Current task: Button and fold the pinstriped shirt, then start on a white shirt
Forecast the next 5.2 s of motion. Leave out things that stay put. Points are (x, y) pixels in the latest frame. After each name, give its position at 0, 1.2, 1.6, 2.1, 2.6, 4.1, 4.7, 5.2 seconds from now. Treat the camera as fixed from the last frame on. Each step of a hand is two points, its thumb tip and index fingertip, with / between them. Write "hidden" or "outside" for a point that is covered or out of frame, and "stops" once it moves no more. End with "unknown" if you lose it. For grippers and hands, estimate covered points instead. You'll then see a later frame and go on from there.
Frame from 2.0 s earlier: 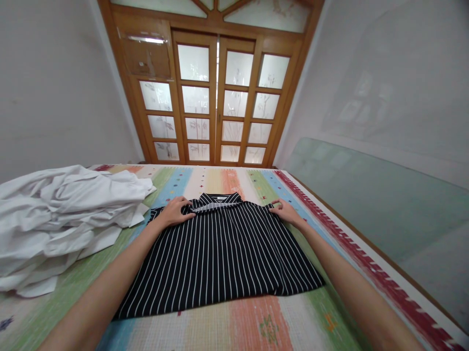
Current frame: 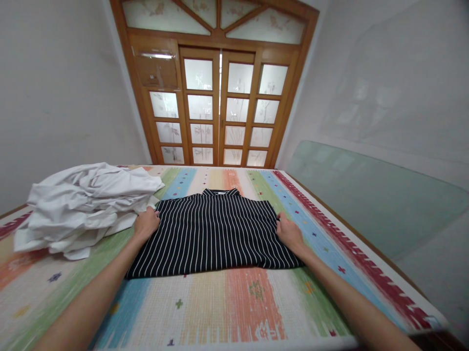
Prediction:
black pinstriped shirt: (218, 231) (218, 232) (218, 232) (218, 232) (218, 233) (220, 231) (221, 235) (220, 244)
left hand: (156, 212)/(153, 214) (166, 205)/(161, 207) (167, 203)/(162, 207) (164, 205)/(162, 204) (202, 210)/(204, 208) (149, 245)/(145, 249) (149, 251)/(142, 248) (149, 256)/(139, 249)
right hand: (278, 221)/(277, 219) (272, 207)/(274, 207) (272, 211)/(272, 210) (273, 214)/(269, 213) (242, 210)/(241, 204) (286, 239)/(293, 231) (294, 242)/(297, 240) (296, 239)/(300, 241)

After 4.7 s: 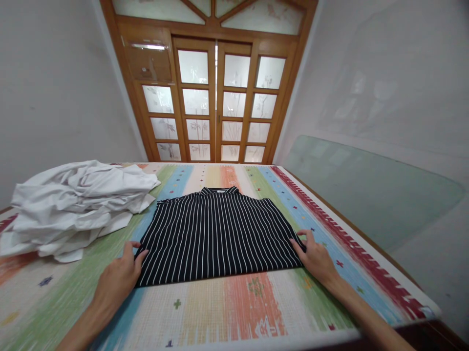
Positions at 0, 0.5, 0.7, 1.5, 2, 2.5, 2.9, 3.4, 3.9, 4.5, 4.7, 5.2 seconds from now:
black pinstriped shirt: (219, 233) (219, 242) (218, 242) (215, 243) (214, 244) (218, 244) stops
left hand: (146, 251)/(139, 248) (146, 256)/(135, 249) (157, 231)/(149, 226) (160, 216)/(165, 203) (157, 222)/(162, 223) (154, 226)/(163, 221) (165, 211)/(172, 205) (179, 208)/(183, 209) (183, 215)/(195, 211) (187, 210)/(189, 209) (190, 211)/(192, 207) (214, 216)/(217, 211)
right hand: (294, 238)/(296, 236) (296, 235)/(299, 237) (285, 221)/(286, 218) (267, 210)/(265, 210) (270, 231)/(271, 238) (267, 223)/(275, 239) (264, 224)/(270, 240) (263, 224)/(271, 240) (258, 222)/(262, 228) (228, 234)/(221, 234) (228, 242)/(223, 252) (233, 217)/(231, 218)

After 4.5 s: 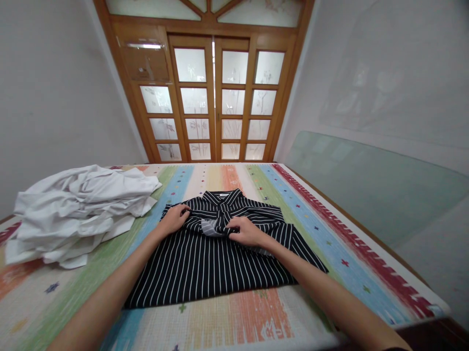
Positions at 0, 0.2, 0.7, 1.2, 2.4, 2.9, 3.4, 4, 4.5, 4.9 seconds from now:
left hand: (189, 212)/(191, 211) (192, 213)/(194, 209) (216, 217)/(219, 212) (219, 217)/(220, 217) (217, 214)/(225, 205) (215, 215)/(210, 214) (179, 208)/(177, 213) (172, 223)/(181, 217) (167, 212)/(166, 213) (165, 212)/(162, 216)
right hand: (231, 235)/(224, 236) (230, 244)/(226, 254) (235, 218)/(233, 219) (245, 216)/(243, 215) (234, 215)/(233, 208) (226, 216)/(224, 210) (228, 214)/(229, 215) (267, 220)/(257, 219) (286, 234)/(275, 231) (277, 208)/(280, 218)

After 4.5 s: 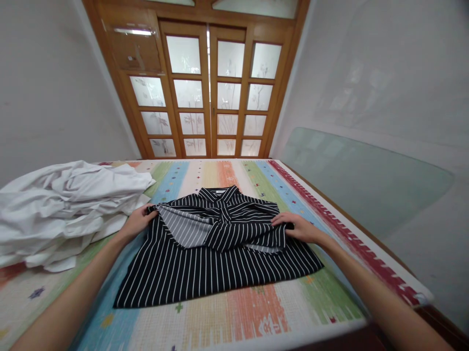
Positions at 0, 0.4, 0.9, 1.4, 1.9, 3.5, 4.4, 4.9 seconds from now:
left hand: (162, 210)/(161, 211) (160, 210)/(157, 214) (171, 220)/(176, 214) (185, 208)/(187, 211) (186, 193)/(182, 201) (145, 274)/(140, 271) (145, 259)/(130, 270) (157, 215)/(151, 221)
right hand: (283, 231)/(272, 228) (274, 204)/(276, 215) (267, 210)/(262, 198) (249, 205)/(247, 201) (248, 199)/(252, 200) (301, 257)/(306, 261) (303, 247)/(314, 261) (293, 235)/(296, 241)

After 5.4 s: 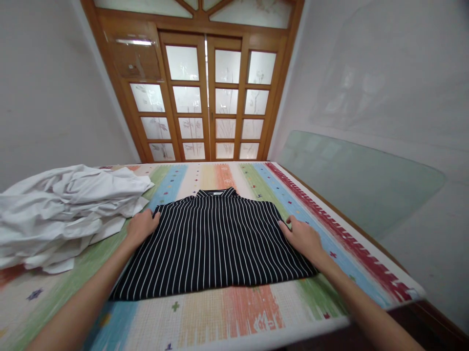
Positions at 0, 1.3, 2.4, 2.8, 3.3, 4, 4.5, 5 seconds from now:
left hand: (158, 213)/(151, 218) (217, 230)/(217, 216) (195, 209)/(195, 199) (195, 208)/(195, 201) (230, 258)/(231, 239) (233, 269)/(235, 242) (234, 269)/(236, 242) (242, 295)/(248, 259)
right hand: (281, 222)/(287, 224) (220, 220)/(217, 211) unknown

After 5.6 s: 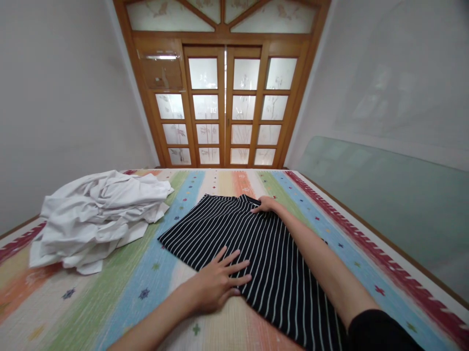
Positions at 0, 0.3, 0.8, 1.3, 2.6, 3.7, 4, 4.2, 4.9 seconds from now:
black pinstriped shirt: (245, 246) (243, 247) (238, 244) (239, 245) (238, 242) (253, 234) (241, 257) (237, 253) (238, 246)
left hand: (238, 294)/(255, 280) (195, 239)/(210, 231) (198, 213)/(192, 210) (207, 216)/(201, 208) (198, 206)/(197, 206) (189, 197)/(179, 196) (188, 181)/(184, 181) (201, 208)/(194, 211) (246, 271)/(247, 263)
right hand: (250, 214)/(256, 208) (269, 217)/(272, 211) (266, 214)/(264, 203) (265, 215)/(261, 206) (279, 198)/(276, 196) (328, 193)/(320, 188) (306, 186)/(301, 183) (275, 210)/(272, 208) (283, 232)/(278, 217)

